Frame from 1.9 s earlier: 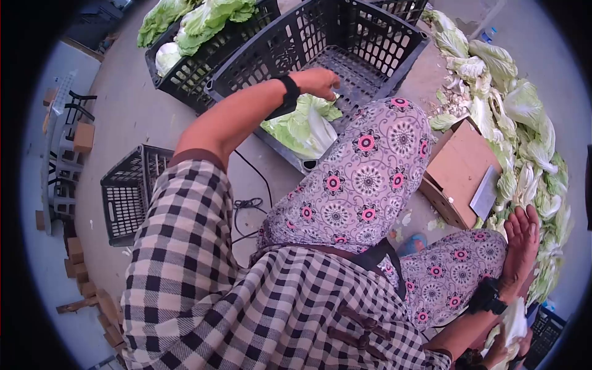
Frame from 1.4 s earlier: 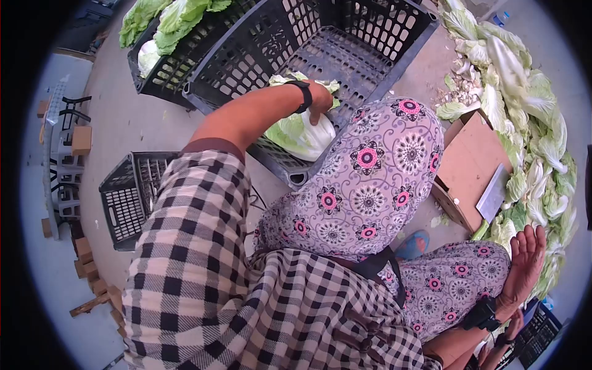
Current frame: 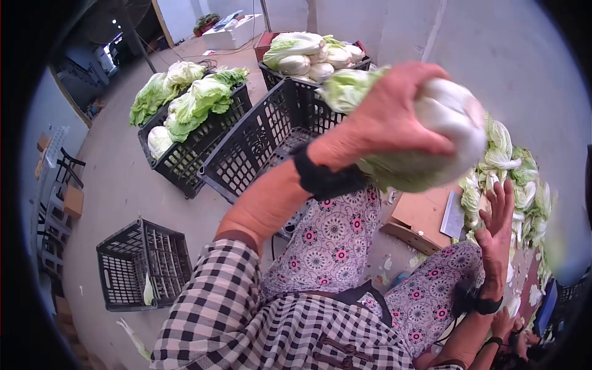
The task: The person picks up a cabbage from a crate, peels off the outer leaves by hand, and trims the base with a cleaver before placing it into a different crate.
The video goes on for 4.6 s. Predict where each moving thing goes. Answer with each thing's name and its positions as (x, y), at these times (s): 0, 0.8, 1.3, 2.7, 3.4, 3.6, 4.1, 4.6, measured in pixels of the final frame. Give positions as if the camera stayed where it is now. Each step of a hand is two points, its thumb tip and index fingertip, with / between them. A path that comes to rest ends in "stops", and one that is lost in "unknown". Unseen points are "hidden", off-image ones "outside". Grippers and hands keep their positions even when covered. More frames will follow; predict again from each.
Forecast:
large napa cabbage: (416, 134) (498, 250) (495, 248) (480, 229) (470, 233) (464, 231) stops
left hand: (445, 146)/(442, 76) (493, 231)/(488, 173) (467, 215)/(465, 189) (461, 209)/(455, 162) (449, 176)/(437, 162) (452, 181)/(437, 163) (456, 195)/(442, 166) (454, 198)/(440, 164)
right hand: (481, 227)/(509, 182) (466, 259)/(473, 216) (476, 242)/(477, 209) (460, 227)/(474, 199) (466, 233)/(463, 200) (460, 228)/(468, 199) stops

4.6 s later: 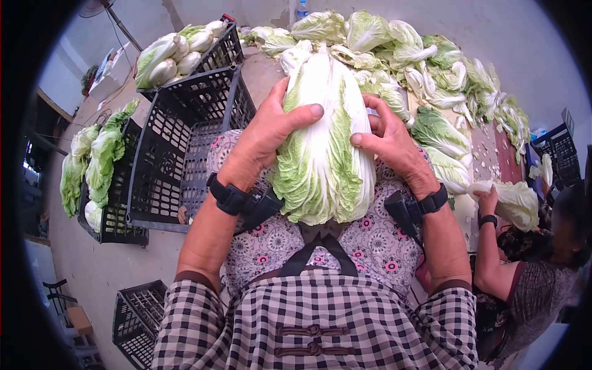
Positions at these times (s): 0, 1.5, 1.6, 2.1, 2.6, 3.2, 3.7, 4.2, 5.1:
large napa cabbage: (325, 139) (363, 148) (360, 148) (350, 148) (344, 144) (337, 141) (340, 143) (344, 138) (350, 118)
left hand: (323, 108)/(304, 81) (383, 151)/(360, 70) (379, 145)/(358, 70) (356, 122)/(343, 72) (351, 126)/(340, 73) (349, 122)/(327, 80) (343, 133)/(314, 90) (334, 125)/(316, 84) (296, 123)/(306, 108)
right hand: (356, 137)/(359, 100) (424, 110)/(369, 97) (424, 111)/(370, 90) (409, 107)/(364, 93) (397, 111)/(368, 88) (378, 112)/(366, 90) (375, 112)/(372, 88) (417, 109)/(384, 84) (395, 113)/(384, 93)

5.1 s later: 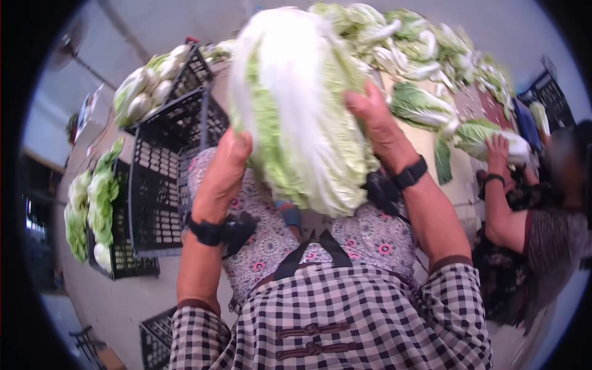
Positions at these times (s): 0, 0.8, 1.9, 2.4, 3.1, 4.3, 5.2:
large napa cabbage: (301, 111) (327, 83) (413, 119) (401, 131) (436, 137) hidden hidden
empty black plastic crate: (174, 171) (174, 171) (174, 171) (174, 171) (174, 171) (174, 171) (176, 195)
left hand: (244, 130)/(261, 113) (235, 97)/(258, 92) (235, 109)/(247, 103) (224, 109)/(239, 103) (224, 107)/(238, 101) (109, 206)/(106, 194) (167, 245)/(171, 240)
right hand: (340, 94)/(336, 78) (375, 79)/(356, 55) (435, 118)/(425, 114) (419, 128)/(407, 125) (450, 130)/(456, 128) (316, 104)/(307, 82) (318, 96)/(310, 94)

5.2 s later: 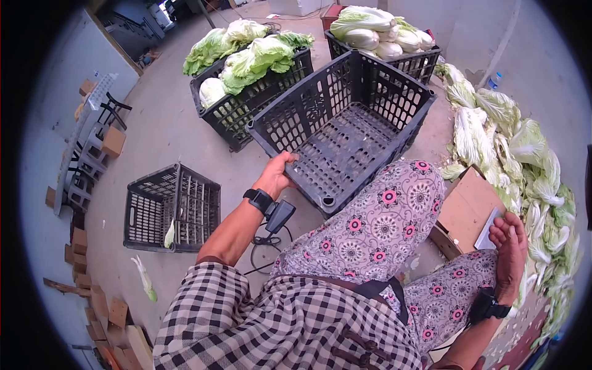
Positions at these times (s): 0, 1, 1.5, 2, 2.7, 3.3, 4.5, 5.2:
empty black plastic crate: (342, 134) (328, 122) (223, 100) (123, 160) (126, 197) (118, 196) stops
black crate of leafy cabbages: (254, 92) (254, 92) (254, 92) (254, 92) (254, 92) (254, 92) (263, 84) (263, 94)
left hand: (291, 154)/(297, 154) (260, 137)/(250, 100) (133, 155)/(121, 135) (109, 213)/(99, 202) (123, 196)/(120, 199) (228, 128)/(226, 122) (233, 103)/(231, 96) (249, 114)/(246, 111)
right hand: (511, 225)/(507, 215) (503, 218)/(499, 207) (496, 208)/(492, 198) (495, 210)/(491, 199) (501, 221)/(498, 209) (505, 228)/(503, 217) (484, 230)/(487, 224) (483, 228)/(488, 221)

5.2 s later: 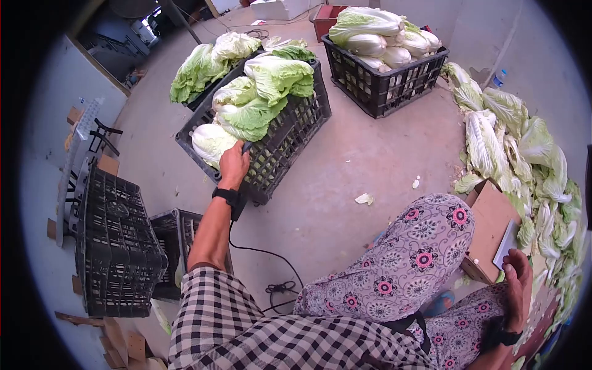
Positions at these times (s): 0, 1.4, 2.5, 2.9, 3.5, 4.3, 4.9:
black crate of leafy cabbages: (259, 125) (289, 181) (302, 190) (305, 186) (340, 151) (366, 154) (366, 154)
napa cabbage with loose green leaves: (278, 76) (278, 76) (278, 76) (278, 76) (278, 76) (278, 76) (386, 112)
left hand: (246, 152)/(243, 148) (360, 157)/(345, 145) (203, 223)/(183, 211) (221, 233)/(229, 226) (306, 198)/(295, 189) (379, 132)/(371, 114) (378, 79)/(351, 69)
right hand: (511, 265)/(514, 252) (520, 276)/(519, 259) (515, 264)/(515, 247) (505, 253)/(504, 240) (516, 267)/(516, 252) (522, 278)/(524, 260) (530, 289)/(530, 276)

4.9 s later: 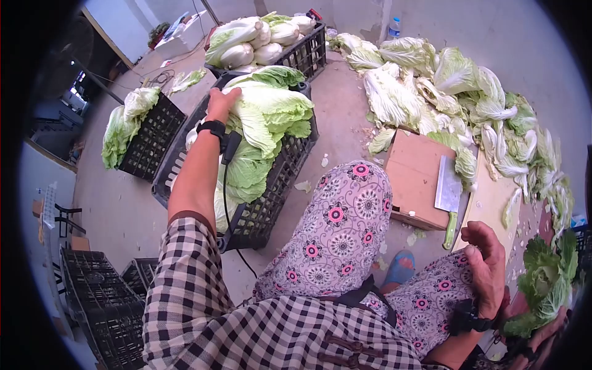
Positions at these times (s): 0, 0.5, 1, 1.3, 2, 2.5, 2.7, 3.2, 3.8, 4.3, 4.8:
napa cabbage with loose green leaves: (266, 111) (270, 107) (270, 105) (306, 98) (449, 203) (403, 155) (400, 169) (405, 201) (406, 182) (427, 198) (428, 261)
green-handled cleaver: (449, 186) (449, 186) (449, 186) (449, 186) (449, 186) (449, 186) (449, 186) (453, 206) (484, 267) (480, 246) (485, 265)
left hand: (238, 88)/(217, 88) (238, 88)/(234, 89) (233, 89)/(233, 87) (289, 76)/(294, 43) (450, 268)/(487, 176) (428, 152)/(442, 100) (430, 169)/(441, 135) (432, 205)/(440, 185) (428, 213)/(441, 184) (450, 219)/(458, 202) (463, 262)/(459, 258)
right hand: (470, 248)/(471, 227) (460, 244)/(464, 221) (457, 240)/(460, 216) (458, 235)/(470, 199) (443, 230)/(472, 186) (503, 217)/(507, 204) (468, 221)/(473, 212) (456, 234)/(461, 229) (461, 292)/(468, 292) (461, 273)/(467, 271) (467, 293)/(473, 290)

